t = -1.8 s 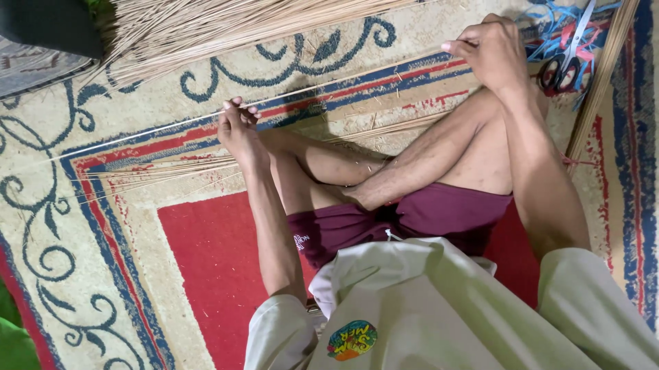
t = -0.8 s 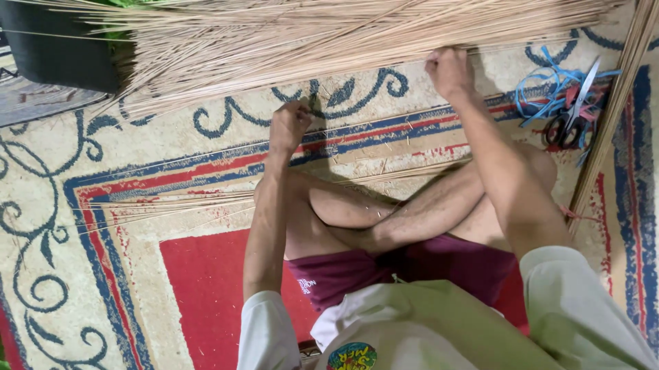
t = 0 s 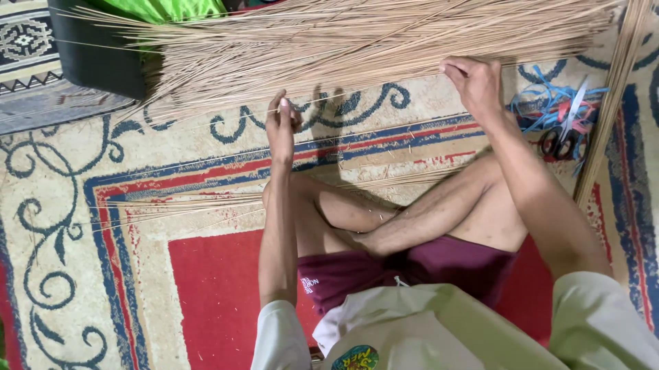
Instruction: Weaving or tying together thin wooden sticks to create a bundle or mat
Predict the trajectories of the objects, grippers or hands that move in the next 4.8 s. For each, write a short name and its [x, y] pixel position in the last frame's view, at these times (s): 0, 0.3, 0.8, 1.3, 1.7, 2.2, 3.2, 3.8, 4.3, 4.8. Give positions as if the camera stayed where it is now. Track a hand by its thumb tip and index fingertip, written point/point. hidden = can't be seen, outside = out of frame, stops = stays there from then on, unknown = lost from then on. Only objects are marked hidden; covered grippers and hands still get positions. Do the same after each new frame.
thin wooden stick: [412, 74] [458, 92] [495, 110] [487, 128] [496, 152] [500, 167] [498, 159] [494, 169] [487, 174] [477, 189]
left hand: [283, 102]/[283, 89] [312, 127]/[333, 131] [340, 151]/[362, 149] [332, 170]/[352, 160] [357, 198]/[357, 188] [362, 213]/[360, 209] [362, 215]/[364, 213] [359, 217]/[373, 210] [376, 218]/[382, 210] [369, 208]/[382, 202]
right hand: [443, 66]/[446, 62] [480, 68]/[495, 66] [431, 118]/[426, 121] [436, 129]/[425, 134] [428, 165]/[416, 168] [436, 181]/[425, 184] [427, 179]/[426, 183] [418, 191]/[407, 196] [407, 197]/[390, 197] [417, 196]/[396, 196]

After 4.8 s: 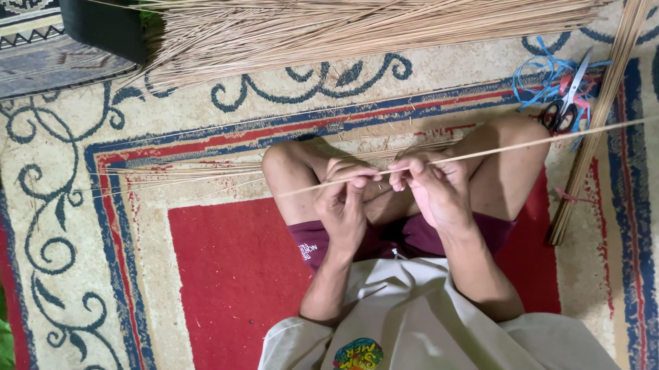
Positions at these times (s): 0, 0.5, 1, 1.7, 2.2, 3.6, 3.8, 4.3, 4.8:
thin wooden stick: [474, 155] [462, 164] [462, 163] [449, 154] [419, 161] [359, 167] [360, 160] [341, 170] [338, 170]
left hand: [363, 174]/[376, 169] [367, 172]/[381, 171] [370, 166]/[380, 165] [356, 167]/[379, 165] [354, 168]/[376, 164] [363, 163]/[378, 162] [351, 155]/[364, 155] [349, 161]/[377, 162] [355, 159]/[378, 162]
right hand: [413, 167]/[391, 168] [412, 167]/[391, 177] [415, 163]/[406, 150] [424, 156]/[395, 149] [433, 157]/[418, 148] [435, 152]/[408, 157] [447, 152]/[417, 152] [429, 152]/[411, 138] [430, 154]/[419, 138]

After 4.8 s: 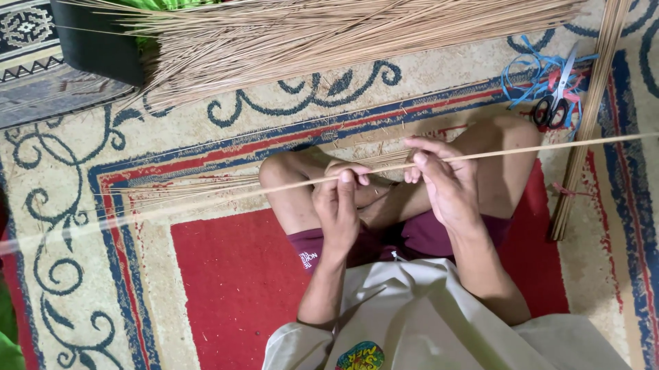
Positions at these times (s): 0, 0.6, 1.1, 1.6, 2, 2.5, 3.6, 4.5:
thin wooden stick: [329, 179] [327, 190] [325, 184] [326, 184] [325, 161] [326, 171] [317, 164] [321, 175]
left hand: [345, 167]/[368, 169] [368, 177]/[370, 166] [353, 180]/[360, 174] [375, 175]/[378, 170] [329, 165]/[340, 158] [364, 169]/[348, 150] [314, 161]/[328, 155] [351, 164]/[364, 163]
right hand: [420, 158]/[408, 143] [427, 152]/[416, 141] [409, 179]/[405, 169] [431, 156]/[417, 155] [450, 146]/[440, 143] [436, 154]/[424, 155] [450, 139]/[446, 139] [424, 153]/[408, 151]

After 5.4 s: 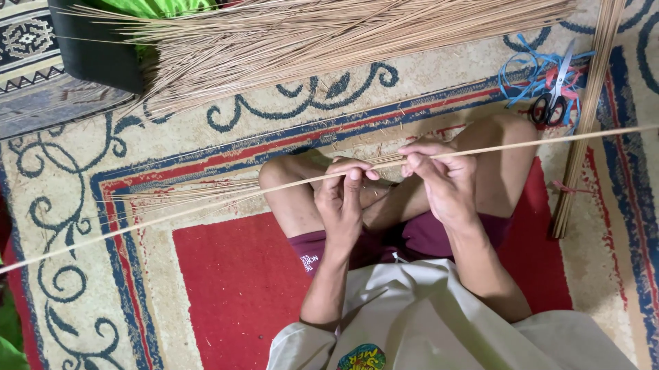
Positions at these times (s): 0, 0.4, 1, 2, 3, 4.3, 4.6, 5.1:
thin wooden stick: [327, 177] [328, 180] [328, 179] [303, 186] [296, 184] [284, 181] [285, 189] [291, 183]
left hand: [356, 166]/[369, 166] [362, 166]/[371, 164] [350, 167]/[365, 168] [358, 170]/[377, 167] [357, 161]/[373, 161] [336, 164]/[361, 163] [348, 162]/[367, 157] [336, 162]/[359, 158]
right hand: [411, 156]/[402, 147] [405, 158]/[398, 155] [410, 163]/[393, 163] [427, 152]/[415, 145] [409, 154]/[398, 153] [404, 155]/[394, 143] [392, 159]/[382, 164] [381, 188]/[393, 128]

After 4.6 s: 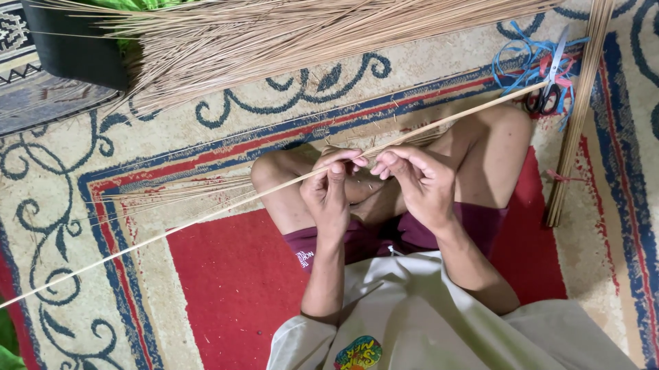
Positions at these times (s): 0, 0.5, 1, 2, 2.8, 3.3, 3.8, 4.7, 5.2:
thin wooden stick: [275, 189] [281, 182] [281, 175] [297, 181] [288, 186] [275, 186] [276, 186] [278, 177] [275, 174]
left hand: [339, 159]/[359, 153] [327, 160]/[351, 155] [323, 161]/[345, 159] [336, 162]/[350, 169] [347, 160]/[357, 168] [331, 157]/[344, 160] [337, 160]/[348, 158] [342, 162]/[355, 161] [325, 158]/[340, 159]
right hand: [384, 154]/[375, 160] [374, 185]/[385, 122] [386, 159]/[379, 160] [385, 157]/[386, 164] [390, 153]/[382, 155] [429, 144]/[423, 138] [391, 150]/[385, 155] [415, 162]/[413, 167] [419, 152]/[412, 125]

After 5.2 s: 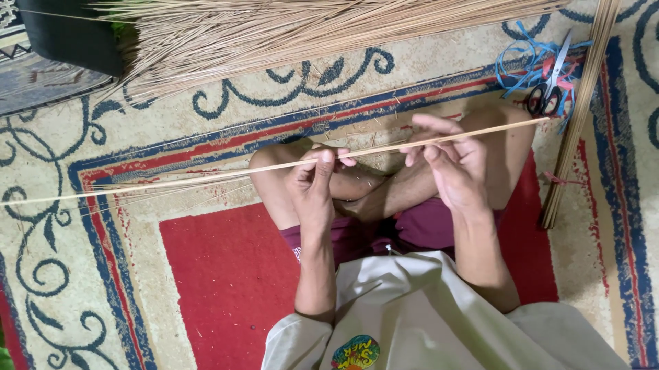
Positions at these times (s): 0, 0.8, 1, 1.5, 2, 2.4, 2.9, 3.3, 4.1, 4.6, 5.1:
thin wooden stick: [276, 166] [265, 176] [263, 179] [265, 192] [266, 200] [275, 183] [265, 182] [257, 178] [256, 174] [253, 171] [253, 179]
left hand: [329, 152]/[343, 153] [350, 158]/[357, 159] [354, 159]/[360, 160] [364, 162]/[370, 156] [373, 159]/[379, 152] [361, 155]/[368, 149] [385, 162]/[385, 156] [362, 156]/[363, 155] stops
right hand: [424, 149]/[417, 121] [404, 169]/[395, 143] [413, 153]/[397, 149] [394, 153]/[384, 150] [397, 150]/[390, 157] [381, 168]/[374, 169] [403, 161]/[396, 154] [409, 156]/[402, 153] [394, 160]/[395, 153] [399, 157]/[392, 158] [409, 151]/[398, 157]

